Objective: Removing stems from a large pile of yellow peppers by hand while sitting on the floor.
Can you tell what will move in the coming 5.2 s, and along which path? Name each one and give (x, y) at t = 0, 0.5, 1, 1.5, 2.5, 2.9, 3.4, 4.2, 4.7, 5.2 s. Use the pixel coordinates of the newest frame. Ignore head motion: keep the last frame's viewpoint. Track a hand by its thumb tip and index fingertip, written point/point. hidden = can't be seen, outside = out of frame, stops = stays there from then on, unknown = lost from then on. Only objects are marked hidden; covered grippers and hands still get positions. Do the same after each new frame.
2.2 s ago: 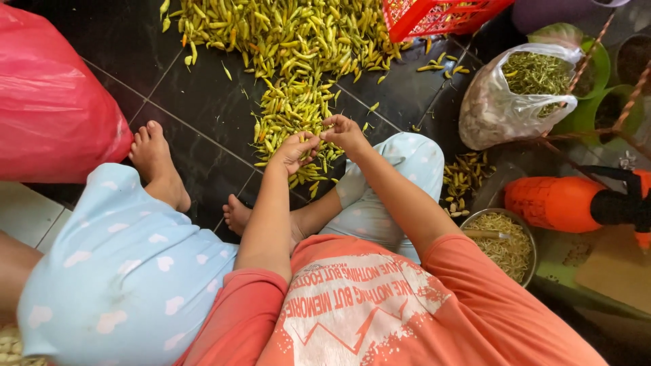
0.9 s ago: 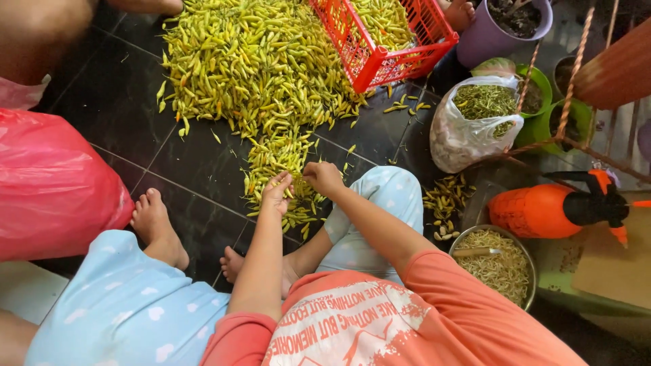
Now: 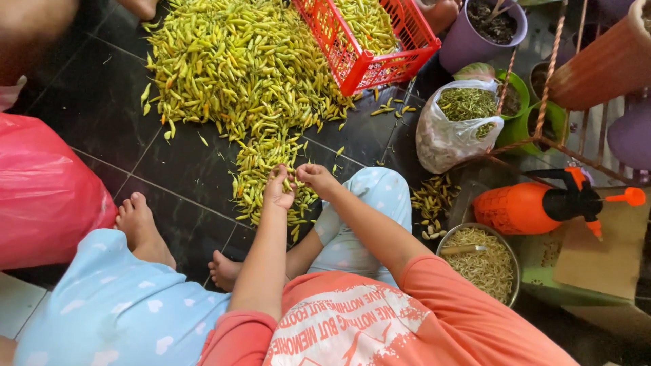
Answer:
handful of yellow peppers: (286, 184) (262, 183) (282, 188) (286, 193) (286, 192) (286, 194) (273, 190) (284, 193) (288, 193) (288, 187)
left hand: (280, 163)/(279, 164) (246, 162)/(256, 168) (286, 175)/(285, 175) (297, 178)/(293, 178) (291, 180)/(290, 175) (290, 174)/(291, 176) (276, 169)/(273, 170) (295, 183)/(289, 180) (296, 178)/(291, 179) (300, 184)/(292, 182)
right hand: (296, 170)/(296, 173) (305, 197)/(306, 185) (298, 185)/(297, 176) (298, 174)/(298, 178) (300, 177)/(303, 176) (297, 178)/(301, 182) (308, 200)/(309, 185) (297, 187)/(301, 183) (294, 193)/(300, 194) (298, 180)/(299, 178)

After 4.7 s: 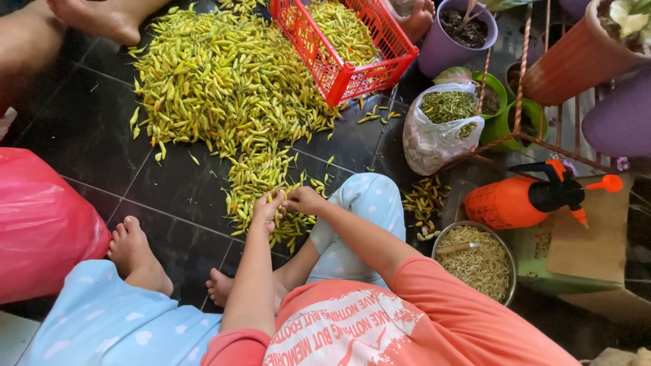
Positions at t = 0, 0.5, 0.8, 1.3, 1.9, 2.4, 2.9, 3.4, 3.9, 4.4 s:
left hand: (284, 190)/(280, 191) (290, 196)/(281, 194) (290, 198)/(283, 196) (292, 198)/(286, 193) (288, 200)/(284, 200) (285, 194)/(283, 193) (287, 196)/(284, 194) (279, 182)/(279, 179) (360, 72)/(357, 49) (357, 179)/(376, 148)
right hand: (284, 205)/(290, 205) (286, 192)/(288, 190) (290, 191)/(290, 191) (300, 176)/(300, 177) (295, 174)/(297, 174) (287, 188)/(291, 189) (285, 191)/(288, 191) (317, 164)/(315, 166) (309, 165)/(306, 168) (286, 167)/(289, 171)

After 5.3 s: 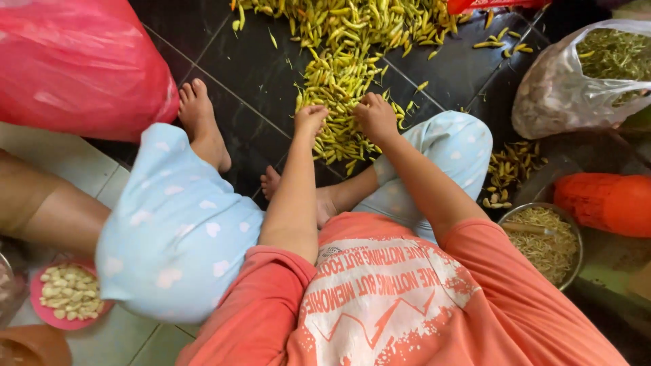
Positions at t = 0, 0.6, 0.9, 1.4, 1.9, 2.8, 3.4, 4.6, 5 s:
handful of yellow peppers: hidden (344, 112) (344, 111) (337, 110) (337, 113) (336, 114) (351, 126) (343, 122) (341, 118)
left hand: (329, 112)/(324, 109) (355, 111)/(347, 103) (352, 100)/(348, 100) (340, 98)/(342, 95) (341, 98)/(340, 101) (341, 100)/(342, 102) (362, 112)/(359, 111) (356, 120)/(352, 112) (349, 109)/(348, 103)
right hand: (354, 117)/(356, 114) (362, 108)/(352, 104) (359, 107)/(358, 104) (396, 85)/(394, 81) (381, 110)/(389, 106) (370, 122)/(369, 113) (362, 109)/(365, 107) (355, 117)/(358, 113) (354, 121)/(358, 113)

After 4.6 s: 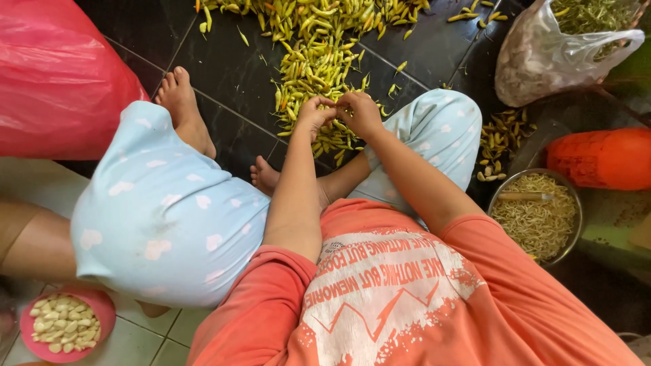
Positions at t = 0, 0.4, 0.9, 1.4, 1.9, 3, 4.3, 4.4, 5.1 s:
handful of yellow peppers: (325, 114) (323, 110) (316, 112) (316, 115) (324, 110) (309, 104) (310, 109) (314, 111) (321, 100)
left hand: (338, 110)/(333, 103) (329, 100)/(328, 94) (318, 92)/(315, 92) (317, 101)/(315, 98) (336, 98)/(330, 97) (309, 82)/(308, 91) (308, 90)/(310, 90) (317, 88)/(318, 91) (338, 102)/(332, 95)
right hand: (336, 107)/(339, 102) (335, 111)/(339, 102) (333, 116)/(334, 117) (344, 117)/(342, 108) (339, 103)/(343, 99) (327, 117)/(331, 111) (330, 84)/(328, 80) (328, 85)/(329, 82) (337, 90)/(338, 99)

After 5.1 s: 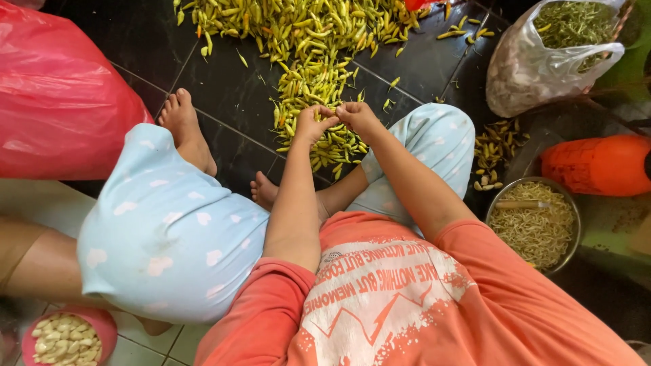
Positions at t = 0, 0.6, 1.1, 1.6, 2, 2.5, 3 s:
handful of yellow peppers: (321, 119) (311, 124) (320, 133) (326, 123) (321, 126) (311, 120) (323, 116)
left hand: (338, 121)/(333, 114) (298, 99)/(315, 101) (324, 116)/(324, 113) (339, 121)/(336, 117) (331, 132)/(330, 128) (310, 102)/(318, 98) (336, 104)/(335, 107)
right hand: (337, 109)/(338, 118) (352, 124)/(355, 117) (349, 118)/(352, 112) (340, 116)/(342, 117) (339, 118)/(343, 122) (349, 127)/(344, 119) (340, 106)/(344, 107)

